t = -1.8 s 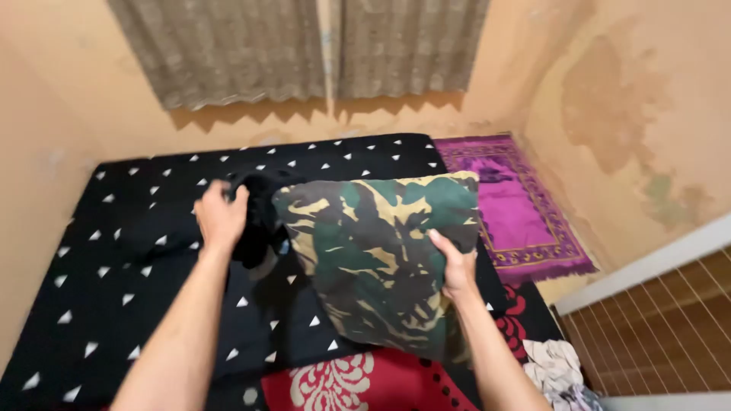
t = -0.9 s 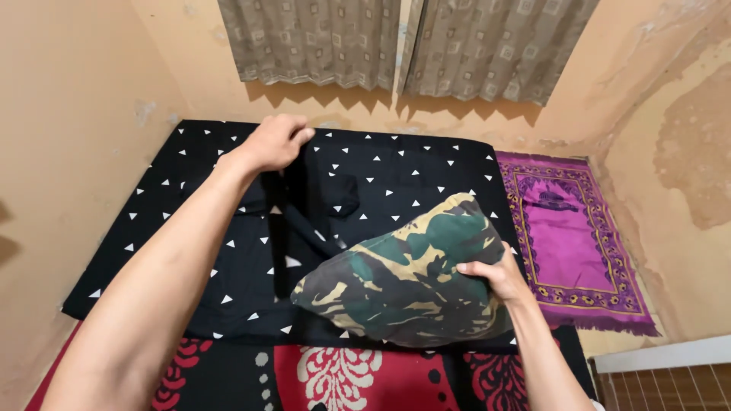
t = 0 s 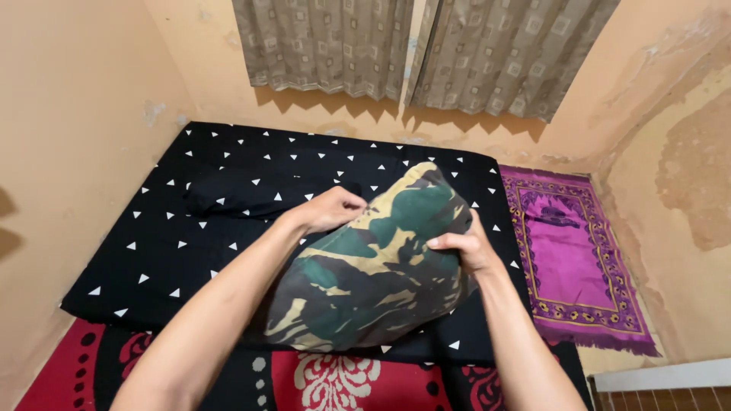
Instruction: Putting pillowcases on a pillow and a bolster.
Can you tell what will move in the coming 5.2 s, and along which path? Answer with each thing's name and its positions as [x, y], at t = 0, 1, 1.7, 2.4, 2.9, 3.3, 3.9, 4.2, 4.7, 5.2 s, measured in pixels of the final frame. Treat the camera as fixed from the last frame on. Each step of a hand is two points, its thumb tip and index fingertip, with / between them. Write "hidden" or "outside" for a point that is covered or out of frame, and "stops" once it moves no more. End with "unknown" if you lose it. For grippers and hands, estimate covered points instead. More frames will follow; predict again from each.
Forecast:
camouflage pillow: [371, 268] [400, 290] [393, 269] [363, 313] [353, 302] [368, 299] [368, 314] [366, 329] [358, 345] [358, 340]
black pillowcase with white triangles: [286, 268] [306, 176] [314, 156] [362, 161] [327, 194] [381, 257] [337, 237] [354, 244] [325, 274] [320, 265]
left hand: [364, 215]/[363, 221] [342, 60]/[326, 77] [311, 79]/[311, 86] [370, 69]/[382, 81] [319, 100]/[321, 136] [376, 245]/[355, 244] [303, 213]/[308, 217] [315, 208]/[319, 210] [342, 256]/[331, 214] [280, 198]/[288, 195]
right hand: [427, 244]/[426, 216] [463, 259]/[446, 199] [429, 259]/[432, 242] [398, 301]/[397, 237] [370, 288]/[376, 261] [348, 293]/[354, 259] [367, 310]/[379, 283] [378, 323]/[391, 275] [369, 345]/[364, 306] [361, 344]/[364, 303]

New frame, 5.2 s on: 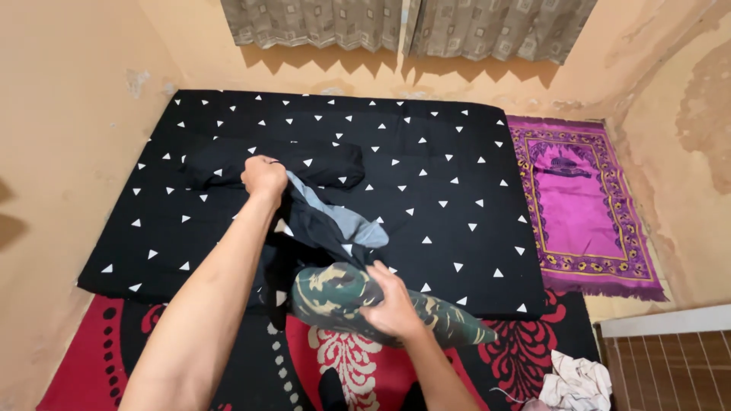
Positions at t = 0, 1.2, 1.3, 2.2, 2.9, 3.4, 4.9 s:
camouflage pillow: [360, 306] [326, 284] [330, 275] [368, 252] [371, 254] [363, 249] [368, 274]
black pillowcase with white triangles: [318, 234] [357, 156] [348, 165] [358, 171] [348, 167] [353, 153] [357, 167]
left hand: [270, 167]/[279, 164] [361, 133]/[345, 142] [344, 153]/[331, 157] [258, 194]/[268, 188] [254, 202]/[257, 186] [278, 213]/[284, 197] [388, 209]/[390, 203]
right hand: [363, 309]/[364, 269] [333, 203]/[355, 172] [355, 194]/[366, 196] [448, 190]/[443, 191] [447, 192]/[433, 194] [428, 180]/[424, 188] [418, 173]/[425, 175]

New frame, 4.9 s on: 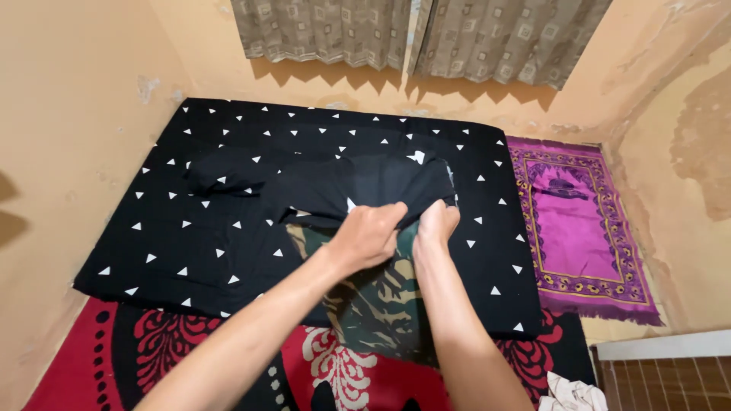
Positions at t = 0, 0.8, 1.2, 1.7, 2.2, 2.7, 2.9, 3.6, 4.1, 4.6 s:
camouflage pillow: [371, 291] [375, 293] [390, 301] [398, 301] [390, 294] [388, 292] [381, 297] [388, 286] [386, 281] [354, 286]
black pillowcase with white triangles: [365, 185] [355, 190] [374, 192] [384, 188] [382, 174] [391, 157] [386, 150] [391, 160] [400, 156] [347, 171]
left hand: [395, 228]/[397, 223] [423, 243]/[421, 243] [400, 247]/[391, 215] [378, 237]/[378, 222] [369, 211]/[359, 206] [363, 180]/[363, 158] [379, 205]/[408, 164] [299, 180]/[310, 152] [314, 185]/[324, 185] [312, 186]/[306, 177]
right hand: [425, 193]/[432, 195] [399, 192]/[405, 194] [384, 188]/[398, 187] [389, 183]/[411, 176] [384, 205]/[406, 173] [392, 212]/[396, 210] [395, 199]/[405, 187] [428, 210]/[432, 207] [413, 200]/[417, 202] [412, 193]/[422, 197]

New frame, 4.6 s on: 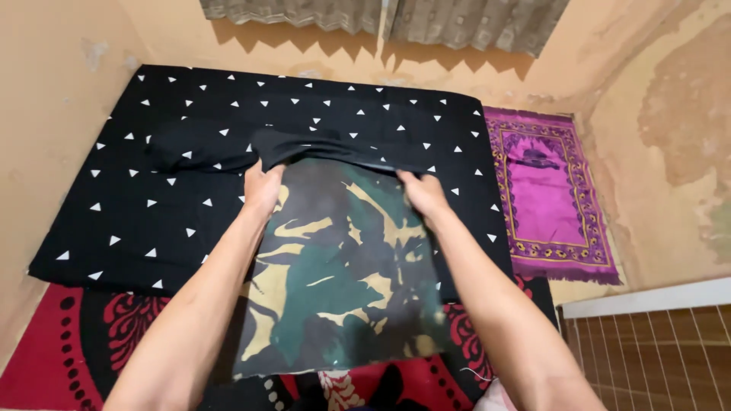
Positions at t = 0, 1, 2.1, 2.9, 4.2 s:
camouflage pillow: [337, 268] [321, 285] [335, 307] [313, 317] [318, 323]
black pillowcase with white triangles: [326, 148] [273, 138] [288, 184] [295, 194] [269, 214]
left hand: [288, 165]/[281, 156] [323, 163]/[332, 147] [316, 234]/[324, 226] [315, 279]/[280, 241] [291, 242]/[291, 223]
right hand: [393, 171]/[403, 175] [314, 210]/[338, 169] [332, 177]/[328, 179] [304, 201]/[311, 204] [281, 240]/[298, 220]

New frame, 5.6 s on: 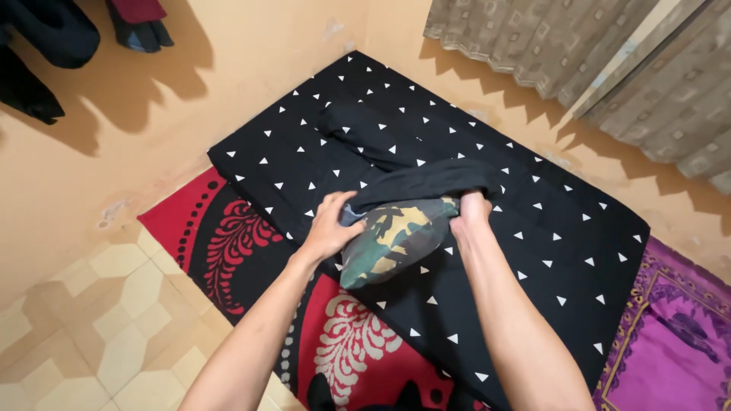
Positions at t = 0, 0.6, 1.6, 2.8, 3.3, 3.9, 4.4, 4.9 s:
camouflage pillow: [394, 237] [407, 252] [359, 225] [343, 241] [338, 214] hidden hidden hidden
black pillowcase with white triangles: [417, 185] [412, 181] [368, 188] [362, 195] [374, 201] [367, 221] [374, 219] [353, 229]
left hand: [365, 227]/[355, 194] [389, 195]/[382, 190] [330, 194]/[333, 185] [318, 209]/[315, 182] [319, 234]/[309, 246] [349, 193]/[353, 193] [339, 182]/[340, 181] [342, 175]/[351, 173]
right hand: [466, 176]/[467, 185] [412, 190]/[421, 206] [382, 197]/[400, 201] [381, 180]/[369, 172] [390, 164]/[381, 157] [385, 179]/[375, 175] [380, 194]/[369, 185] [404, 200]/[404, 199]

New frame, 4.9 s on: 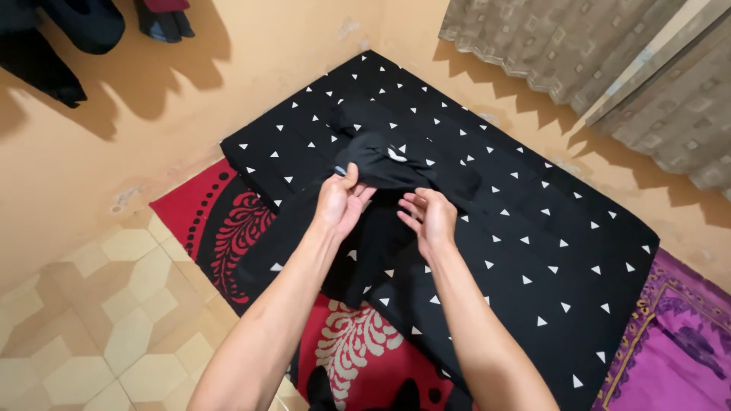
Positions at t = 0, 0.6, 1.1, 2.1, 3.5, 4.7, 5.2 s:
black pillowcase with white triangles: [363, 217] [371, 214] [363, 208] [361, 212] [383, 205] [389, 202] [361, 185]
left hand: [355, 163]/[364, 162] [300, 166]/[307, 163] [320, 140]/[328, 139] [307, 139]/[314, 138] [321, 174]/[319, 176] [403, 225]/[361, 189] [349, 183]/[338, 177]
right hand: [416, 191]/[416, 190] [433, 192]/[425, 192] [433, 224]/[432, 225] [400, 200]/[434, 192] [443, 177]/[445, 177] [441, 143]/[444, 153] [388, 137]/[388, 147]

